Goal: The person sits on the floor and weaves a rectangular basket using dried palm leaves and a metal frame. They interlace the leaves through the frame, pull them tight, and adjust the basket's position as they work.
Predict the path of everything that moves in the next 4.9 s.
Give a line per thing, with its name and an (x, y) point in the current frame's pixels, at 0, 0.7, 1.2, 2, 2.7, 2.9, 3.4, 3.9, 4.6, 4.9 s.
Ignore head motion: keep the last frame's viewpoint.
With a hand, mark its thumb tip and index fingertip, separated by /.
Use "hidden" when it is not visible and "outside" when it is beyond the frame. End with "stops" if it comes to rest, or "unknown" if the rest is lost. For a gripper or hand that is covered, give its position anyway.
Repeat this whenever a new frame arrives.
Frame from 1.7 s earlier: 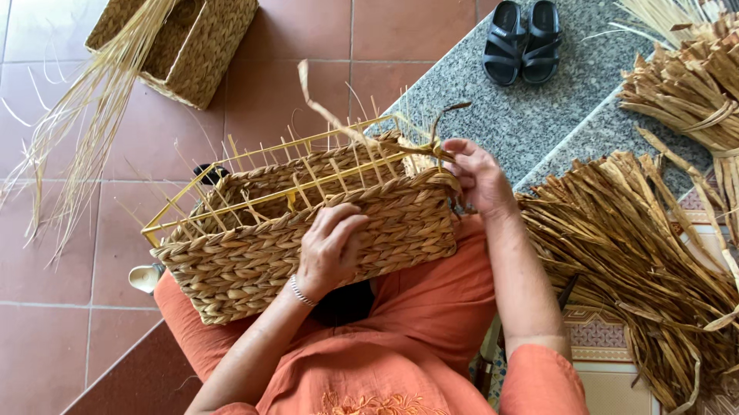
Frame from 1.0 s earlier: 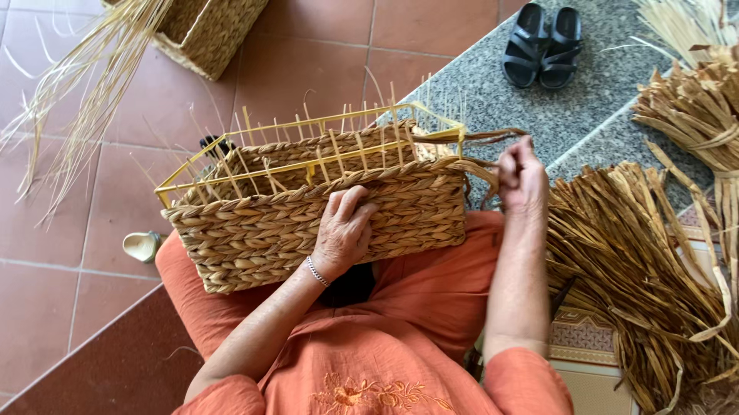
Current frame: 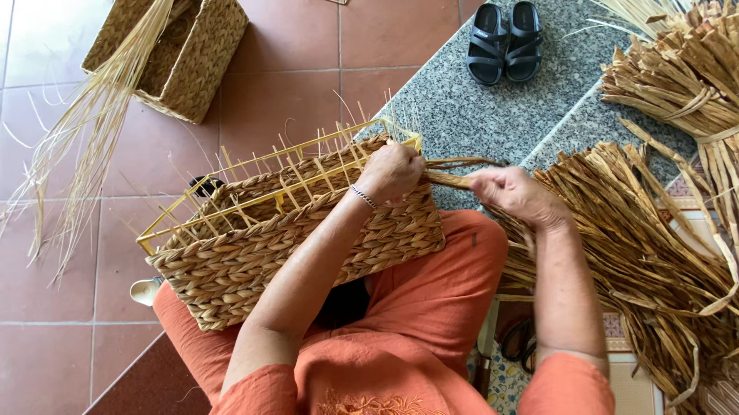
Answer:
rectangular woven basket with yellow metal frame: (294, 231) (298, 223) (289, 112) (274, 155) (275, 162) (267, 165) (260, 166) (264, 163) (253, 164) (248, 162)
dried palm leaf weaving strand: (448, 180) (435, 156) (262, 86) (238, 170) (237, 186) (231, 183) (221, 180) (225, 185) (225, 182) (215, 180)
left hand: (417, 157)/(415, 175) (424, 147)/(415, 152) (201, 66)/(209, 84) (204, 173)/(213, 172) (203, 185)/(195, 185) (209, 191)/(208, 183) (213, 199)/(201, 182) (206, 181)/(196, 182) (212, 181)/(218, 167) (229, 194)/(226, 180)
right hand: (466, 189)/(459, 190) (433, 152)/(432, 165) (297, 102)/(296, 96) (259, 177)/(258, 168) (255, 186)/(260, 180) (240, 179)/(243, 169) (229, 169)/(235, 166) (226, 186)/(241, 174) (239, 187)/(234, 179) (208, 167)/(206, 165)

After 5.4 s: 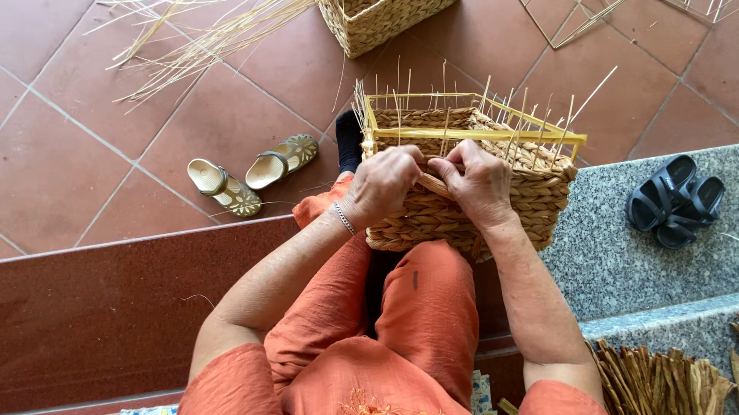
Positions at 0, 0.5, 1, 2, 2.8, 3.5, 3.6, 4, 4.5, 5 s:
dried palm leaf weaving strand: (431, 182) (450, 184) (436, 181) (438, 166) (465, 174) (462, 170) (467, 169) (463, 179) (474, 180) (504, 211)
left hand: (415, 166)/(412, 166) (417, 145)/(412, 112) (433, 144)/(426, 147) (423, 170)/(428, 159) (431, 143)/(433, 130) (450, 181)/(457, 165) (455, 176)/(458, 162) (446, 180)/(450, 173) (454, 153)/(458, 141) (456, 159)/(458, 152)
right hand: (433, 160)/(452, 162) (506, 180)/(518, 181) (447, 189)/(450, 182) (449, 163)/(458, 161) (493, 184)/(505, 183) (467, 160)/(469, 150) (470, 157)/(472, 146) (465, 165)/(480, 165) (496, 191)/(510, 185) (562, 250)/(562, 246)

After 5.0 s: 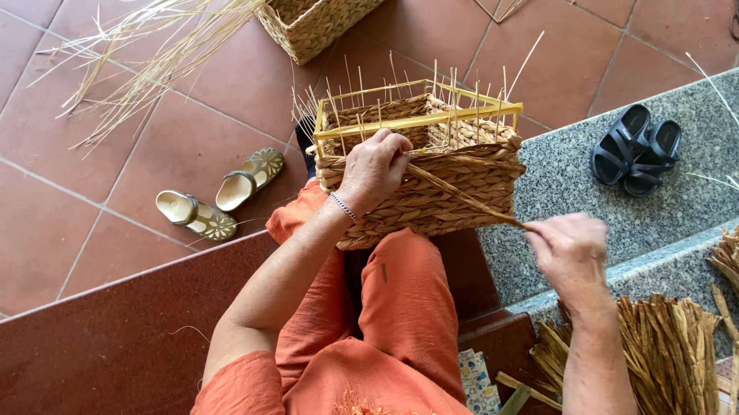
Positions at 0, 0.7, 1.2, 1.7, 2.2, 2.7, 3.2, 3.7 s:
rectangular woven basket with yellow metal frame: (416, 165) (417, 164) (421, 165) (422, 168) (422, 168) (423, 161) (432, 161) (430, 165)
dried palm leaf weaving strand: (462, 197) (417, 159) (414, 154) (414, 170) (413, 171) (401, 161) (387, 123) (411, 154)
left hand: (405, 155)/(405, 148) (397, 184)/(413, 168) (388, 124)/(401, 121) (410, 167)/(420, 168) (408, 171)/(416, 171) (396, 150)/(389, 152) (370, 72)/(356, 64) (432, 151)/(424, 157)
right hand: (527, 225)/(525, 221) (424, 179)/(418, 169) (422, 179)/(419, 175) (418, 179)/(417, 167) (420, 182)/(417, 174) (429, 178)/(435, 165) stops

